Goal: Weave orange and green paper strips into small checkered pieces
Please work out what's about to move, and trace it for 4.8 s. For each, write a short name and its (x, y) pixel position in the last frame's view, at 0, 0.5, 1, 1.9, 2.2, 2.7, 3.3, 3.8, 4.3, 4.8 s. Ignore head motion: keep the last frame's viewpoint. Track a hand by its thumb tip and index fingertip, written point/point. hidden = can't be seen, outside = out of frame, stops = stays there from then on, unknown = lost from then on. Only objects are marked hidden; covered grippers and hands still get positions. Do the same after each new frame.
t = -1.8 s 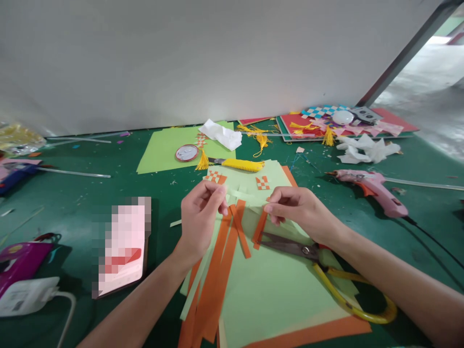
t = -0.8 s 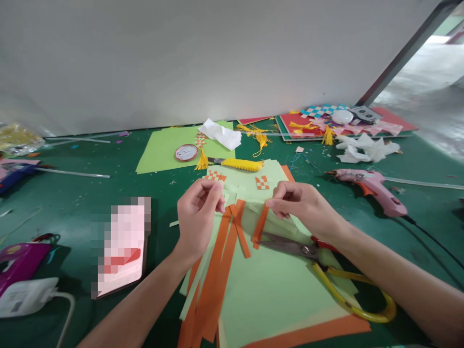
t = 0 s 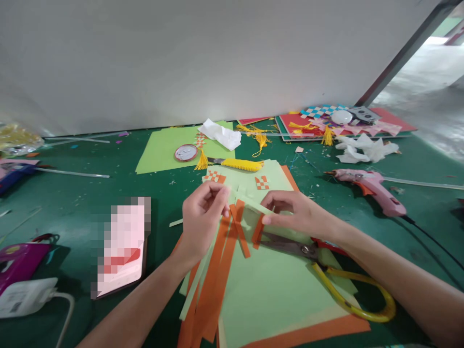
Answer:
short light green paper strip: (250, 202) (252, 208) (252, 210) (242, 196) (243, 198) (243, 199) (246, 197) (254, 205) (261, 213) (262, 219)
left hand: (228, 190)/(229, 200) (251, 211)/(249, 219) (251, 209)/(251, 223) (216, 180)/(217, 198) (220, 184)/(222, 201) (220, 183)/(222, 199) (224, 184)/(224, 202) (237, 197)/(238, 199) (251, 212)/(253, 214) (258, 223)/(258, 226)
right hand: (260, 219)/(265, 217) (258, 219)/(267, 229) (257, 221)/(267, 230) (265, 197)/(269, 207) (265, 200)/(267, 218) (264, 206)/(277, 223) (268, 204)/(280, 217) (279, 209)/(289, 215) (282, 211)/(292, 218) (263, 204)/(250, 197)

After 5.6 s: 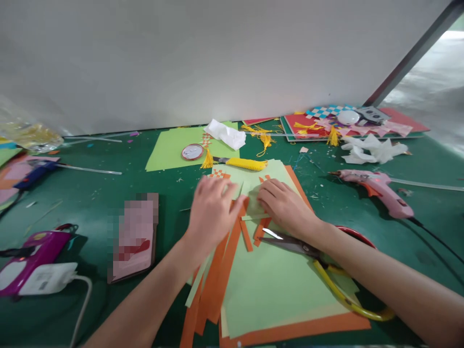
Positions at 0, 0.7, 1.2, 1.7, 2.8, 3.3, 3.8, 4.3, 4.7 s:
long light green paper strip: (186, 209) (193, 209) (221, 202) (293, 196) (254, 237) (241, 209) (262, 227) (266, 226) (265, 227)
left hand: (240, 200)/(238, 190) (245, 208)/(241, 200) (255, 212)/(253, 216) (258, 205)/(260, 214) (258, 200)/(253, 208) (233, 181)/(239, 186) (258, 207)/(249, 226) (259, 217)/(256, 232) (262, 212)/(262, 225)
right hand: (262, 199)/(260, 203) (262, 199)/(260, 202) (274, 185)/(271, 189) (286, 199)/(281, 201) (264, 228)/(256, 227) (258, 238)/(256, 242) (260, 212)/(267, 220) (264, 209)/(269, 213) (262, 211)/(270, 215)

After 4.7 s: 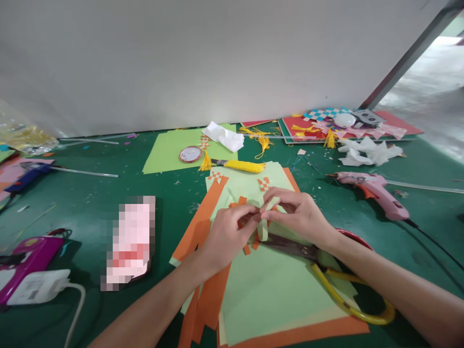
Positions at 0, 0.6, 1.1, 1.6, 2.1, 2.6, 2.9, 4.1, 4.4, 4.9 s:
long light green paper strip: (264, 232) (263, 235) (261, 238) (261, 240) (270, 252) (266, 258) (262, 259) stops
left hand: (260, 216)/(260, 228) (258, 216)/(263, 212) (259, 214)/(259, 221) (264, 216)/(265, 226) (266, 214)/(274, 225) (267, 215)/(271, 228) stops
right hand: (261, 214)/(268, 218) (256, 220)/(271, 224) (256, 224)/(271, 227) (261, 213)/(268, 214) (267, 216)/(271, 219) (267, 216)/(270, 217) (266, 217)/(272, 221) stops

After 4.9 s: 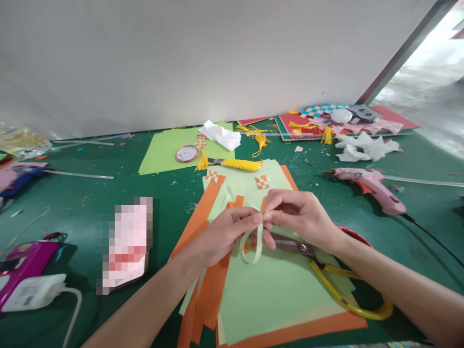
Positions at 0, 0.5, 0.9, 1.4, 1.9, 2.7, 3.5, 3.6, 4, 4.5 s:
long light green paper strip: (256, 258) (256, 256) (256, 256) (256, 255) (259, 256) (259, 252) (261, 253) (260, 253) (259, 250) (260, 249)
left hand: (264, 214)/(270, 229) (263, 214)/(270, 228) (264, 214)/(268, 228) (263, 214)/(264, 228) (264, 214)/(270, 226) (263, 213)/(261, 223) stops

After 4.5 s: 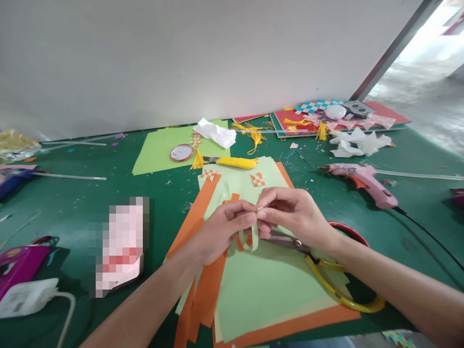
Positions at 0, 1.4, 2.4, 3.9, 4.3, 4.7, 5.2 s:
long light green paper strip: (254, 246) (251, 243) (256, 238) (261, 206) (263, 203) (264, 199) (264, 198)
left hand: (258, 213)/(257, 222) (260, 214)/(259, 224) (265, 217)/(272, 225) (264, 214)/(268, 237) (262, 215)/(260, 240) (255, 210)/(255, 238) (256, 210)/(252, 238)
right hand: (257, 216)/(259, 215) (258, 217)/(263, 219) (256, 203)/(267, 211) (266, 190)/(277, 199) (274, 181)/(286, 192) (279, 174)/(293, 187) (280, 171)/(297, 187)

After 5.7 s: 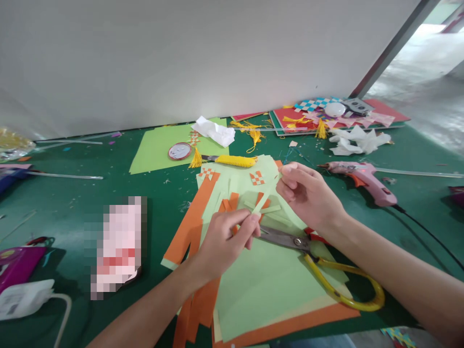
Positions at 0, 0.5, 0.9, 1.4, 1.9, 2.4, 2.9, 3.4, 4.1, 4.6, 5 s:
long light green paper strip: (264, 199) (265, 199) (265, 200) (265, 201) (251, 224) (256, 208) (252, 206) (252, 208) (253, 207) (258, 204) (259, 198)
long orange paper strip: (212, 284) (212, 284) (212, 284) (212, 284) (213, 276) (208, 289) (219, 274) stops
left hand: (256, 215)/(255, 240) (257, 218)/(255, 246) (257, 218)/(259, 239) (259, 220)/(261, 242) (254, 206)/(272, 222) (256, 210)/(266, 228) stops
right hand: (282, 168)/(298, 183) (282, 167)/(297, 180) (282, 168)/(296, 180) (281, 167)/(295, 181) (263, 195)/(273, 202) (259, 198)/(260, 202) (253, 203)/(266, 211) (253, 205)/(267, 213) (254, 206)/(265, 213) (261, 193)/(271, 203) (253, 204)/(265, 212)

